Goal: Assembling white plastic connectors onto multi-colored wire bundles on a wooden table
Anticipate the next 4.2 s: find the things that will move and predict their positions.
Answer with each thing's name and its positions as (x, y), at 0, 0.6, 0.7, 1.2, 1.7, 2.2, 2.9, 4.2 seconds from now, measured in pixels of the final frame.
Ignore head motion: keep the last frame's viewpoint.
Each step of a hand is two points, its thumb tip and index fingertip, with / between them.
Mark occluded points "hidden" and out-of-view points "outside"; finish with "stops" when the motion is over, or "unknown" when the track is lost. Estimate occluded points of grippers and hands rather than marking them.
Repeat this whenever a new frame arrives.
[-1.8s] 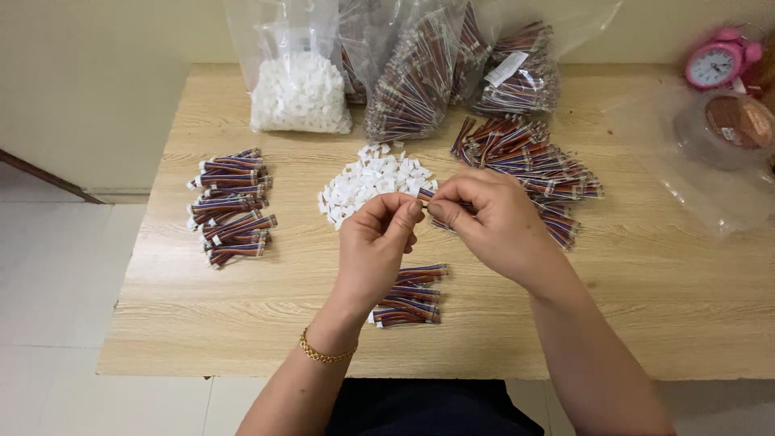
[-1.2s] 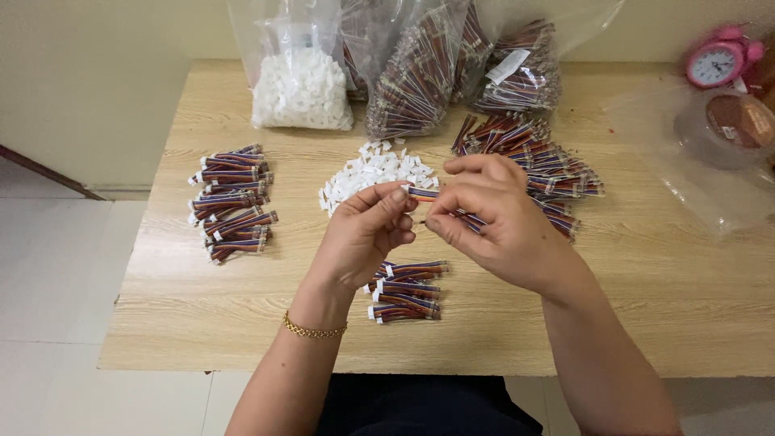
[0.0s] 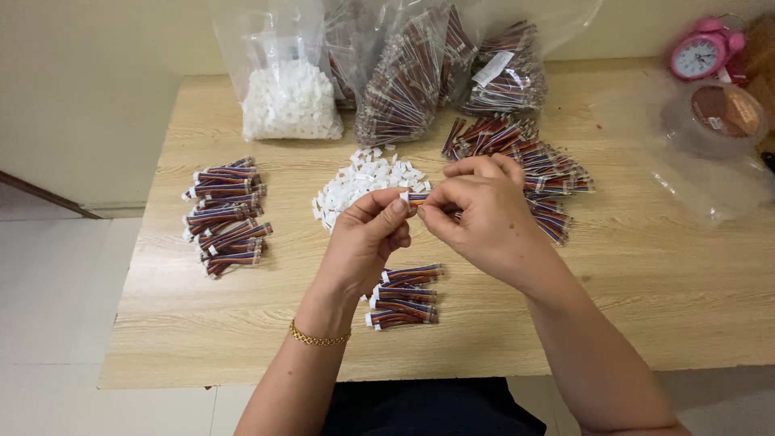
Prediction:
multi-colored wire bundle with white connector: (431, 200) (424, 202) (424, 202) (426, 205) (431, 206) (433, 207) (449, 228) (412, 259)
left hand: (401, 201)/(407, 193) (403, 206)/(403, 199) (402, 208)/(402, 199) (403, 210)/(403, 200) (410, 211)/(411, 202) (409, 215)/(412, 203) (427, 235)/(428, 225) (399, 263)/(398, 249)
right hand: (422, 210)/(428, 213) (418, 211)/(419, 213) (417, 210)/(420, 211) (420, 213)/(424, 217) (426, 213)/(432, 219) (428, 216)/(435, 217) (444, 237)/(455, 242) (493, 235)/(506, 218)

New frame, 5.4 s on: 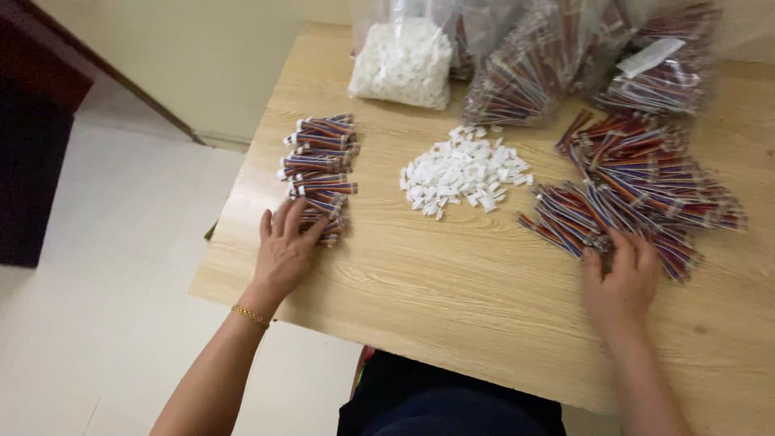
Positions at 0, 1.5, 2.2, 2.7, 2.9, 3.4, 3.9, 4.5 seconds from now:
bunch of wire bundles with white connectors: (315, 216) (322, 166) stops
multi-colored wire bundle: hidden hidden (606, 199) (590, 203) (593, 205) (610, 204) (571, 233) (544, 255)
left hand: (310, 242)/(326, 218) (520, 264)/(532, 223) (599, 209)/(598, 205) (592, 221)/(589, 220) (591, 220)/(591, 221) (565, 212)/(568, 224) (562, 235)/(563, 238) (531, 253)/(533, 255)
right hand: (590, 251)/(613, 231) (603, 241)/(613, 222) (618, 212)/(615, 203) (613, 208)/(619, 191) (609, 210)/(615, 192) (662, 202)/(666, 187) (570, 233)/(571, 226) (543, 253)/(546, 263)

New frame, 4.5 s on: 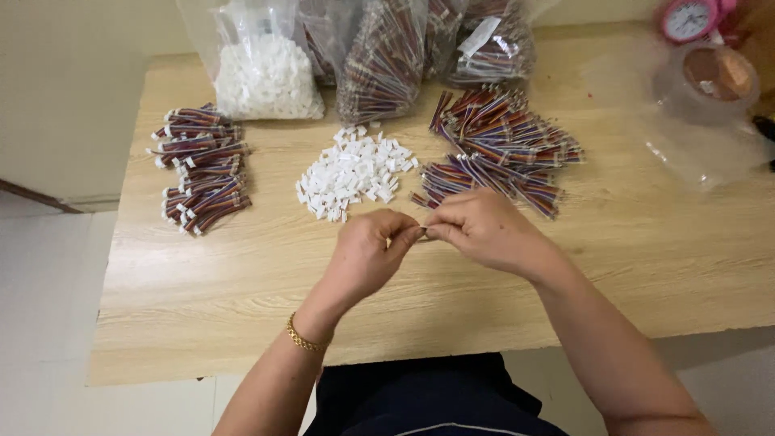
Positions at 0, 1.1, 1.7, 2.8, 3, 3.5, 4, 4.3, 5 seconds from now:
multi-colored wire bundle: (427, 229) (460, 203) (433, 213) (429, 227) stops
small white plastic connector: hidden hidden (391, 203) (399, 222) stops
left hand: (417, 231)/(420, 232) (410, 167)/(408, 161) (397, 211)/(390, 185) (402, 234)/(403, 201) (396, 228)/(403, 198) (397, 227)/(401, 198) (396, 229)/(398, 203) (397, 230)/(398, 204) (390, 225)/(395, 204)
right hand: (425, 228)/(432, 235) (460, 202)/(457, 206) (422, 211)/(424, 217) (424, 233)/(427, 240) (425, 228)/(425, 235) (427, 233)/(427, 240) (425, 232)/(426, 235) (425, 227)/(428, 230) (425, 221)/(427, 230)

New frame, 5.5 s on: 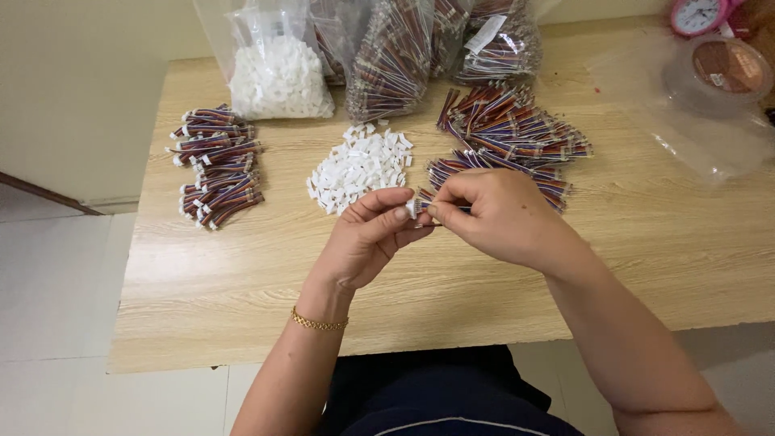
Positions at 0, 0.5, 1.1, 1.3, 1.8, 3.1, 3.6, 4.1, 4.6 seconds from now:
left hand: (405, 214)/(410, 193) (410, 213)/(415, 193) (411, 212)/(412, 194) (410, 213)/(412, 194) (412, 213)/(417, 194) (412, 204)/(417, 192) (412, 204)/(417, 192) (419, 202)/(424, 192) (423, 202)/(426, 190)

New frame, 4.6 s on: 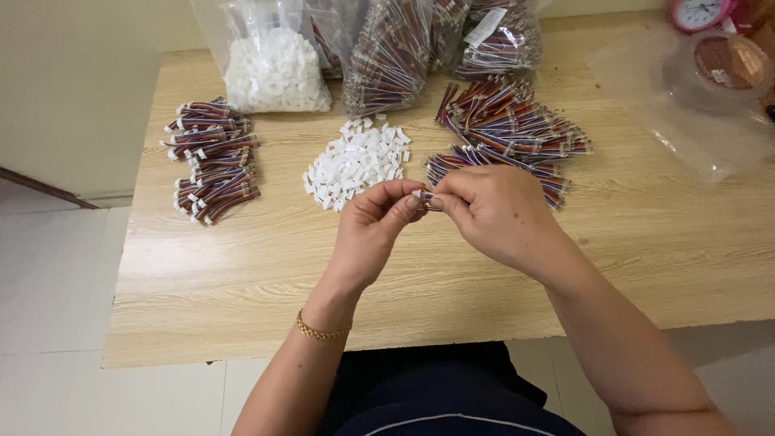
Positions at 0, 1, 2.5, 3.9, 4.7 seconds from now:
multi-colored wire bundle: (437, 200) (438, 216) (433, 216) (435, 212) (423, 219)
small white plastic connector: (417, 195) (419, 211) (408, 211) (415, 203) (407, 214)
left hand: (418, 197)/(422, 186) (421, 217)/(422, 206) (408, 214)/(410, 205) (414, 206)/(417, 196) (410, 217)/(412, 210)
right hand: (438, 195)/(440, 203) (437, 217)/(436, 219) (443, 215)/(444, 219) (434, 205)/(436, 213) (428, 218)/(416, 220)

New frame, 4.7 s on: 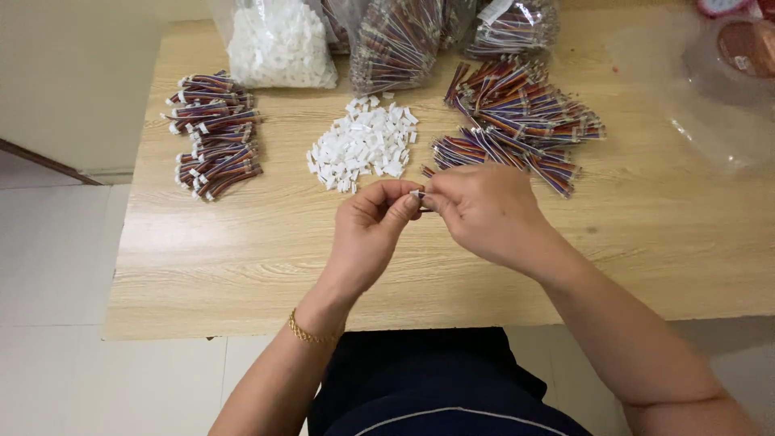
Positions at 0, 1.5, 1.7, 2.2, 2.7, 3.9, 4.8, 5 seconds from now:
multi-colored wire bundle: (431, 200) (434, 170) (436, 177) (434, 185) stops
small white plastic connector: (414, 194) (405, 161) (412, 169) (409, 180) (398, 181) (406, 186) stops
left hand: (417, 198)/(419, 190) (411, 178)/(413, 175) (421, 186)/(422, 182) (391, 176)/(393, 170) (390, 177)/(402, 170) (397, 180)/(409, 176) (401, 183)/(410, 178) (407, 187)/(413, 177)
right hand: (437, 198)/(424, 200) (432, 180)/(433, 171) (431, 185)/(432, 190) (429, 190)/(433, 197) (425, 218)/(428, 224) (428, 197)/(434, 203) stops

